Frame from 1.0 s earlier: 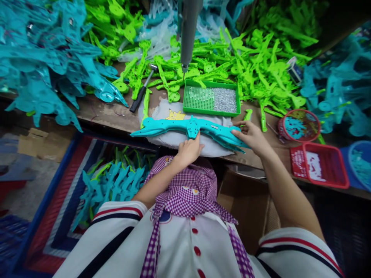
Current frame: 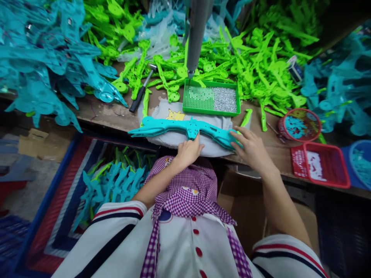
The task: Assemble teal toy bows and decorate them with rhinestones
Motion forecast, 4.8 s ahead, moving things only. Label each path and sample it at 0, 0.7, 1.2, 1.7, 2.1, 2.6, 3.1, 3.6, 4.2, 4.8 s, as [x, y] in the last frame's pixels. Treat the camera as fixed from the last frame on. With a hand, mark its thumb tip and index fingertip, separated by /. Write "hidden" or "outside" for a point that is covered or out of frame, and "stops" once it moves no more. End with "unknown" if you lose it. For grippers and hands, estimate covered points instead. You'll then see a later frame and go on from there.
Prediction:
gray electric screwdriver: [197, 32] [197, 32] [197, 32] [197, 32] [197, 32] [197, 32] [197, 32] outside [219, 46] [223, 43]
left hand: [202, 146]/[197, 129] [182, 135]/[183, 123] [179, 133]/[181, 123] [179, 134]/[182, 124] [177, 135]/[179, 129] [178, 133]/[179, 126] stops
right hand: [229, 142]/[225, 132] [219, 141]/[209, 131] [219, 143]/[213, 130] [220, 145]/[217, 130] [220, 144]/[214, 132] [195, 136]/[192, 125] [193, 135]/[191, 126] [180, 16]/outside [212, 44]/[203, 60] [219, 39]/[209, 54]

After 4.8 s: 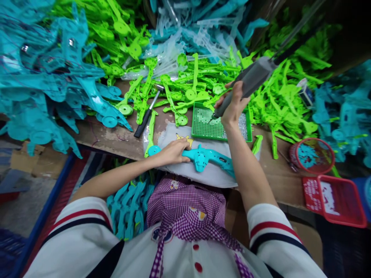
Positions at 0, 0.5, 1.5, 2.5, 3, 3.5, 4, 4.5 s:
gray electric screwdriver: [246, 85] [257, 113] [255, 122] [213, 133] [266, 102] [244, 89] [278, 88] [245, 156]
left hand: [190, 160]/[189, 153] [189, 160]/[187, 153] [188, 161]/[188, 152] [189, 160]/[189, 152] [191, 162]/[194, 149] stops
right hand: [241, 78]/[225, 87] [241, 120]/[213, 117] [245, 137]/[218, 130] [196, 144]/[196, 142] [255, 97]/[232, 102] [236, 88]/[224, 94] [291, 97]/[246, 94] [239, 170]/[216, 155]

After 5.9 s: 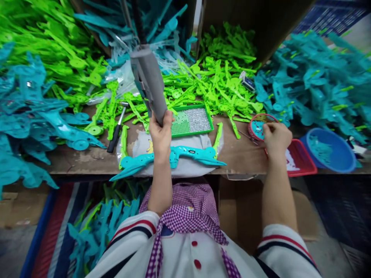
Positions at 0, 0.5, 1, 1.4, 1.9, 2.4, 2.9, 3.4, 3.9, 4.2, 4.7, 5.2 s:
gray electric screwdriver: [151, 85] [154, 110] [144, 101] [139, 74] [139, 74] [139, 74] [139, 74] [139, 74] [139, 74] [139, 74] [139, 74] [188, 84]
small teal plastic piece: hidden hidden [222, 146] [196, 156] hidden hidden hidden hidden hidden hidden hidden hidden
left hand: [167, 111]/[166, 108] [172, 132]/[169, 126] [165, 135]/[161, 126] [196, 157]/[197, 153] [192, 151]/[190, 153] [189, 161]/[191, 151] [173, 156]/[174, 150] [187, 162]/[191, 153] [183, 159]/[186, 148] [164, 157]/[164, 146] [165, 161]/[165, 151] [164, 162]/[165, 152]
right hand: [261, 126]/[261, 126] [260, 127]/[256, 127] [225, 147]/[226, 146] [198, 154]/[197, 152] [207, 152]/[204, 148] [194, 160]/[189, 153] [192, 162]/[189, 153] [194, 162]/[190, 153] [195, 161]/[188, 152] [193, 158]/[188, 154] [191, 139]/[191, 118] [172, 92]/[172, 95]

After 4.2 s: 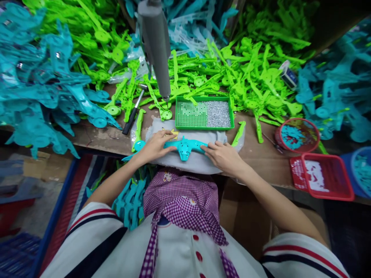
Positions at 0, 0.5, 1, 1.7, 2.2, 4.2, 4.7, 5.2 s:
gray electric screwdriver: [155, 48] [155, 48] [222, 69] [225, 77] [224, 77] hidden [228, 120] [259, 101]
left hand: [176, 148]/[178, 136] [176, 151]/[177, 141] [174, 152]/[177, 142] [174, 152]/[178, 143] [175, 151]/[178, 142] [172, 154]/[178, 148] [174, 152]/[177, 144] [174, 152]/[178, 143]
right hand: [205, 154]/[201, 148] [210, 135]/[215, 111] [199, 77]/[198, 80] [211, 75]/[200, 78] [212, 75]/[201, 77] unknown

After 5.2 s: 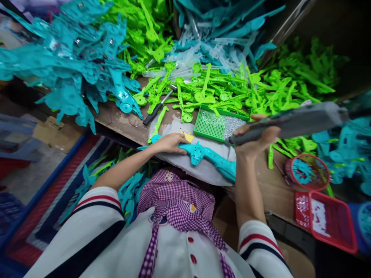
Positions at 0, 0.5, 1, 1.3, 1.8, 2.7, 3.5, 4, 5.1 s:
teal toy bow with green tips: [197, 153] [198, 153] [198, 153] [198, 153] [197, 153] [196, 153] [200, 153] [206, 150] [207, 151]
gray electric screwdriver: [287, 126] [248, 95] [262, 93] [264, 136] [255, 136] [248, 134] [221, 67] [221, 67] [236, 78]
left hand: [187, 153]/[191, 145] [187, 154]/[192, 145] [187, 153]/[192, 145] [187, 153]/[192, 145] [186, 153]/[191, 146] [188, 151]/[194, 142] [162, 137]/[157, 138] [170, 137]/[168, 137] [170, 136]/[167, 134]
right hand: [267, 121]/[247, 118] [240, 91]/[230, 97] [255, 92]/[240, 95] [256, 139]/[236, 134] [239, 140]/[227, 135] [271, 137]/[242, 124] [182, 151]/[180, 140] [187, 151]/[186, 140] [209, 89]/[212, 88]

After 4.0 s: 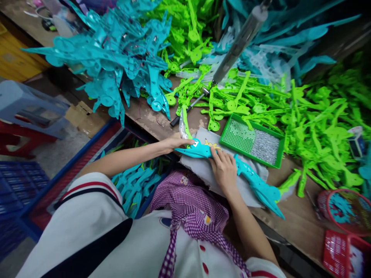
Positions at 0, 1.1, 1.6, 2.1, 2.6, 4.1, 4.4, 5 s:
gray electric screwdriver: [241, 44] [289, 95] [272, 103] [301, 102] [238, 111] [295, 106] [282, 107] [297, 107]
right hand: [211, 160]/[211, 149] [257, 102]/[257, 100] [254, 102]/[248, 101] [280, 101]/[273, 97] [206, 120]/[200, 123] [271, 110]/[263, 108] [267, 109]/[259, 108] [286, 109]/[273, 103]

